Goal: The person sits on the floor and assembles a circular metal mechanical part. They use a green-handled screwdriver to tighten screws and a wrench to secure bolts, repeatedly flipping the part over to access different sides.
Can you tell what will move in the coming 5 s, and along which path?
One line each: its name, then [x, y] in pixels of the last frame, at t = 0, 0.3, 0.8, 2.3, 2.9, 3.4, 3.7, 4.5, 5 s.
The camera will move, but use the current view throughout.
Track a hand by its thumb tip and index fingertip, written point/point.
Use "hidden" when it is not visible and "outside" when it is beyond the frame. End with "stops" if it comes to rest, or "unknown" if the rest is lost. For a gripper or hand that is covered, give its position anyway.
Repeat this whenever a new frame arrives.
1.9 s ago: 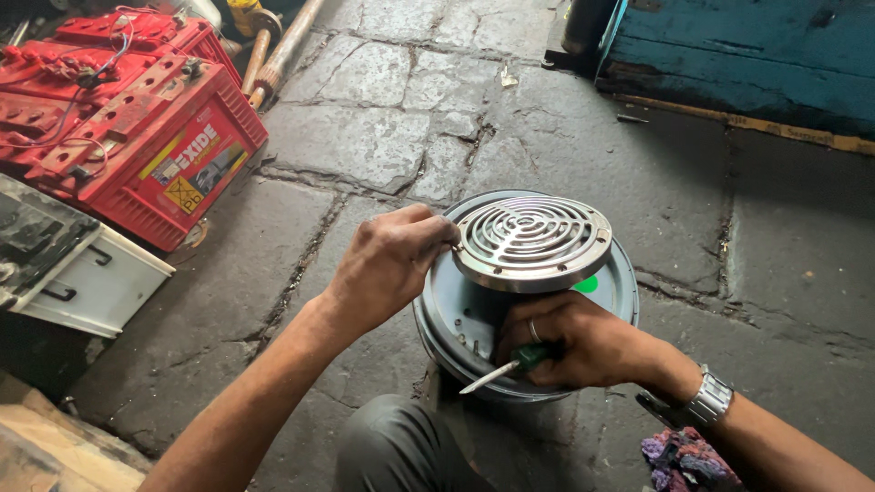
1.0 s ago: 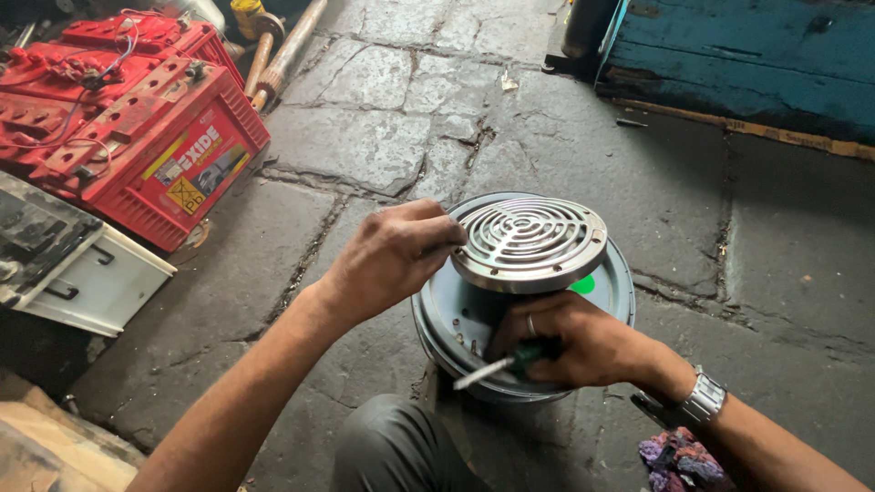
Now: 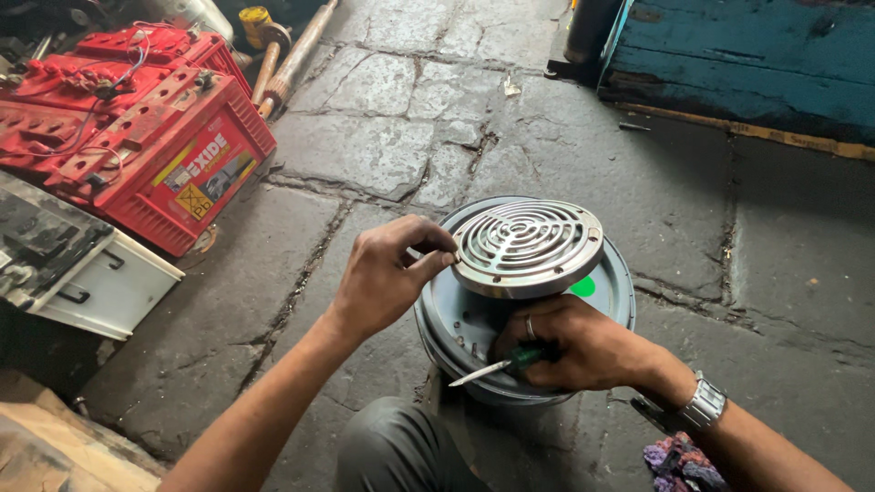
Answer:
round metal horn with chrome grille: [526, 250] [526, 250] [525, 250] [488, 235] [490, 242] [507, 246] [509, 254] [520, 253] [541, 221]
green-handled screwdriver: [513, 361] [511, 361] [512, 361] [666, 243] [704, 299] [750, 303] [757, 319] [791, 361] [833, 375]
left hand: [452, 257]/[452, 243] [452, 255]/[450, 241] [455, 257]/[451, 245] [455, 287]/[452, 271] [428, 261]/[425, 248] [450, 299]/[452, 283] [455, 307]/[455, 288] [462, 322]/[462, 301] [495, 272]/[512, 238]
right hand: [530, 375]/[499, 353] [528, 372]/[503, 353] [531, 374]/[504, 354] [638, 273]/[629, 265] [659, 301]/[666, 289] [690, 308]/[699, 310] [701, 316]/[702, 315] [731, 366]/[732, 356] [767, 369]/[774, 359]

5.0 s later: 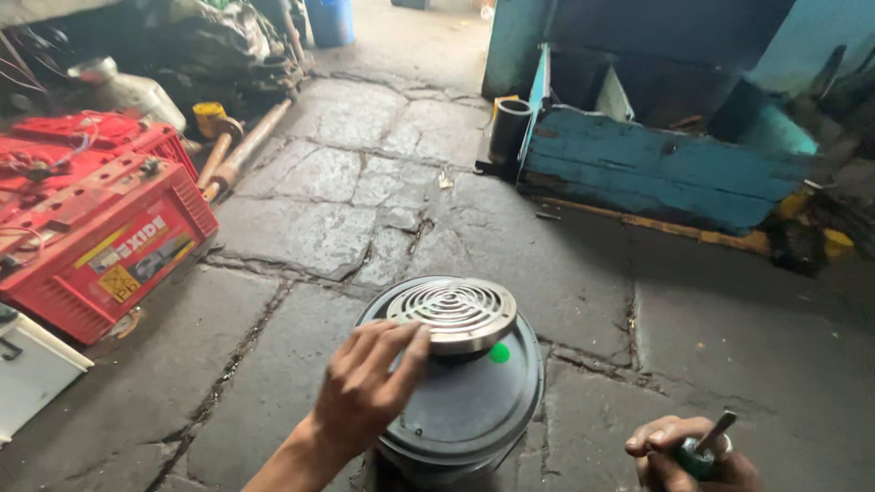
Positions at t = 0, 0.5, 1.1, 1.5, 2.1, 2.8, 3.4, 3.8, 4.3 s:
round metal horn with chrome grille: [453, 316] [510, 342] [460, 343] [452, 342] [451, 347] [488, 356] [489, 354] [478, 338] [470, 329]
green-handled screwdriver: [700, 450] [744, 452] [579, 418] [485, 256] [486, 269] [585, 351] [593, 350] [565, 288] [560, 278]
left hand: [414, 361]/[427, 331] [491, 317]/[488, 287] [415, 307]/[391, 301] [420, 337]/[393, 313] [422, 340]/[395, 321] [482, 348]/[469, 318] [480, 345]/[467, 314] [461, 313]/[445, 294] [501, 345]/[440, 294]
right hand: [653, 447]/[657, 437] [689, 455]/[694, 443] [553, 431]/[555, 420] [470, 270]/[469, 265] [472, 283]/[471, 277] [549, 345]/[547, 346] [553, 338]/[548, 338] [533, 293]/[535, 296] [527, 290]/[531, 288]

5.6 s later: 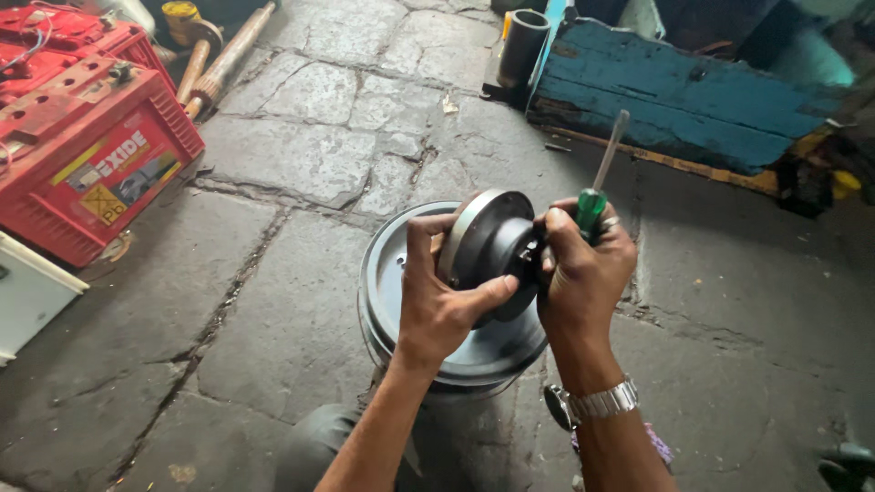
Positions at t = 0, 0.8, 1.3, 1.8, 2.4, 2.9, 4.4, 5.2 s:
round metal horn with chrome grille: [492, 254] [446, 253] [439, 250] [438, 256] [495, 267] stops
green-handled screwdriver: [595, 198] [549, 315] [580, 293] [612, 244] [643, 299] [642, 267] [628, 252] [618, 252]
left hand: [515, 278]/[464, 218] [465, 302]/[497, 253] [449, 296]/[496, 256] [464, 290]/[492, 263] [531, 320]/[543, 310] [547, 313]/[551, 309] stops
right hand: [554, 213]/[557, 211] [528, 333]/[531, 326] [593, 324]/[589, 281] [648, 237]/[693, 187] [682, 272]/[703, 243] [662, 229]/[687, 202] [641, 208]/[667, 171] [630, 213]/[650, 188]

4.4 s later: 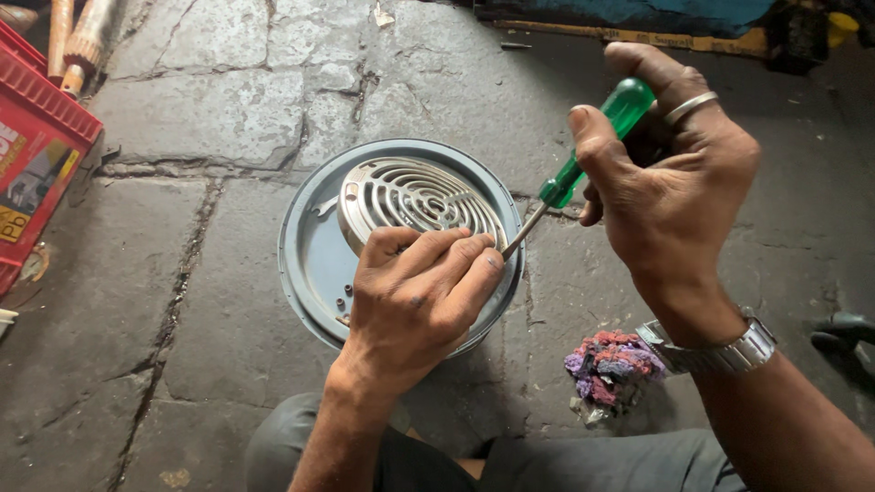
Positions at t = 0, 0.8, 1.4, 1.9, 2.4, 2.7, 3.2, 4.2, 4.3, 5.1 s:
green-handled screwdriver: [574, 171] [569, 170] [558, 179] [572, 187] [575, 185] [571, 184] [573, 186] [561, 191] [565, 195] [551, 178]
left hand: [490, 263]/[491, 257] [489, 266]/[493, 257] [478, 273]/[488, 256] [476, 275]/[489, 256] [483, 267]/[487, 257] [483, 266]/[491, 257] [487, 268]/[490, 259] [465, 279]/[479, 255] [465, 280]/[480, 255] [439, 268]/[468, 242]
right hand: [582, 107]/[611, 47] [576, 116]/[598, 77] [569, 151]/[586, 61] [607, 151]/[604, 89] [597, 147]/[600, 79] [594, 136]/[597, 76] [600, 144]/[598, 78] [591, 148]/[603, 73] [589, 148]/[600, 76] [574, 136]/[569, 48]

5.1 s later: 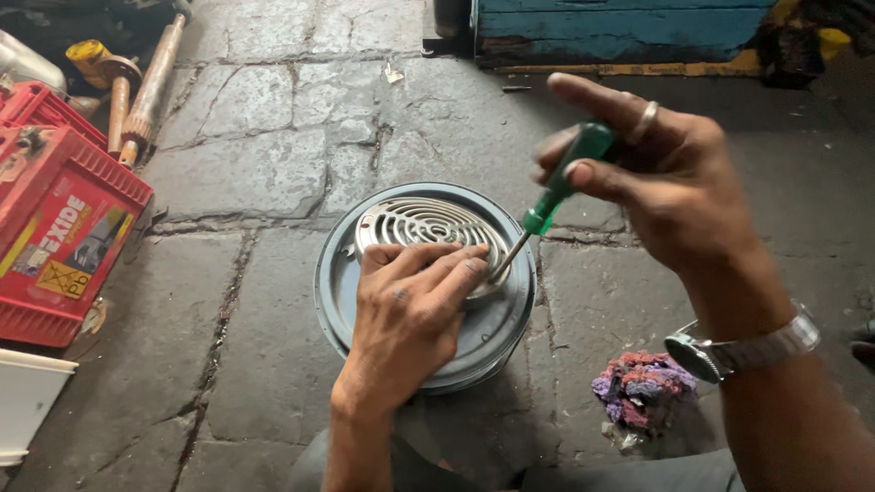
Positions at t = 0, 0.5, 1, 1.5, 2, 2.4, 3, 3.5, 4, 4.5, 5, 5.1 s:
round metal horn with chrome grille: [431, 246] [429, 244] [430, 244] [414, 247] [379, 235] [370, 230] [332, 201] [353, 231] stops
green-handled screwdriver: [551, 201] [525, 178] [524, 174] [539, 250] [553, 248] [537, 243] [469, 202] [337, 144] [312, 166] hidden hidden hidden
left hand: [456, 289]/[482, 264] [443, 284]/[475, 254] [447, 289]/[472, 256] [437, 277]/[463, 235] [406, 269]/[429, 233] [392, 266]/[419, 227] [301, 196]/[294, 173] [300, 217]/[308, 204] [308, 223]/[315, 209] [301, 228]/[310, 211] stops
right hand: [567, 163]/[556, 90] [550, 118]/[523, 71] [521, 125]/[505, 75] [520, 298]/[516, 283] [516, 313]/[507, 309] [501, 326]/[502, 317] [432, 238]/[430, 231] [326, 184]/[321, 177] [312, 203]/[311, 194] [317, 188]/[316, 174] [487, 287]/[468, 270] [488, 288]/[470, 271]

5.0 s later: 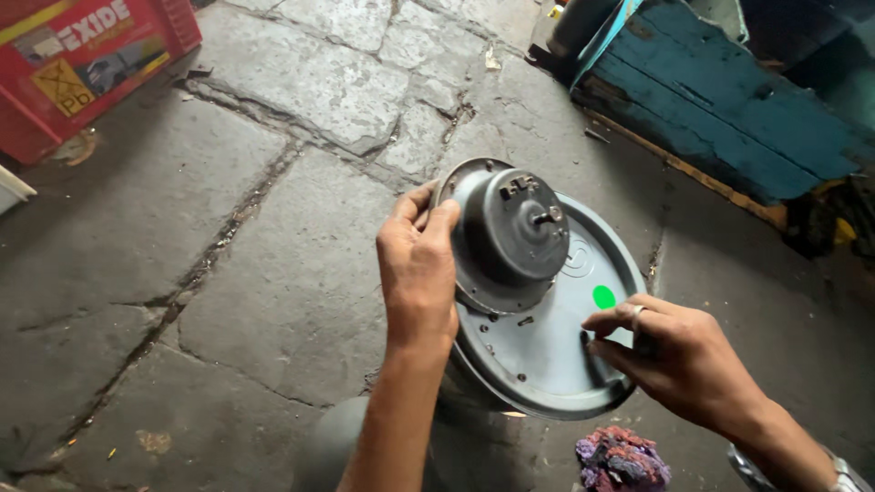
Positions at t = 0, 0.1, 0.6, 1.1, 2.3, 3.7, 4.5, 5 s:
round metal horn with chrome grille: [502, 235] [503, 238] [507, 240] [499, 246] [503, 251] stops
green-handled screwdriver: hidden hidden [652, 253] hidden [548, 173] [561, 190] [556, 182] [556, 190]
small dark nut: [585, 336] [586, 342] [573, 251] [447, 186] hidden hidden hidden hidden
left hand: [448, 203]/[450, 184] [450, 205]/[450, 184] [453, 206]/[454, 190] [453, 209]/[456, 194] [456, 206]/[459, 197] stops
right hand: [597, 350]/[584, 324] [594, 350]/[583, 325] [581, 260]/[578, 243] [466, 180]/[462, 163] [461, 198]/[472, 187] [453, 198]/[470, 188] [462, 200]/[473, 194] [466, 199]/[473, 184]

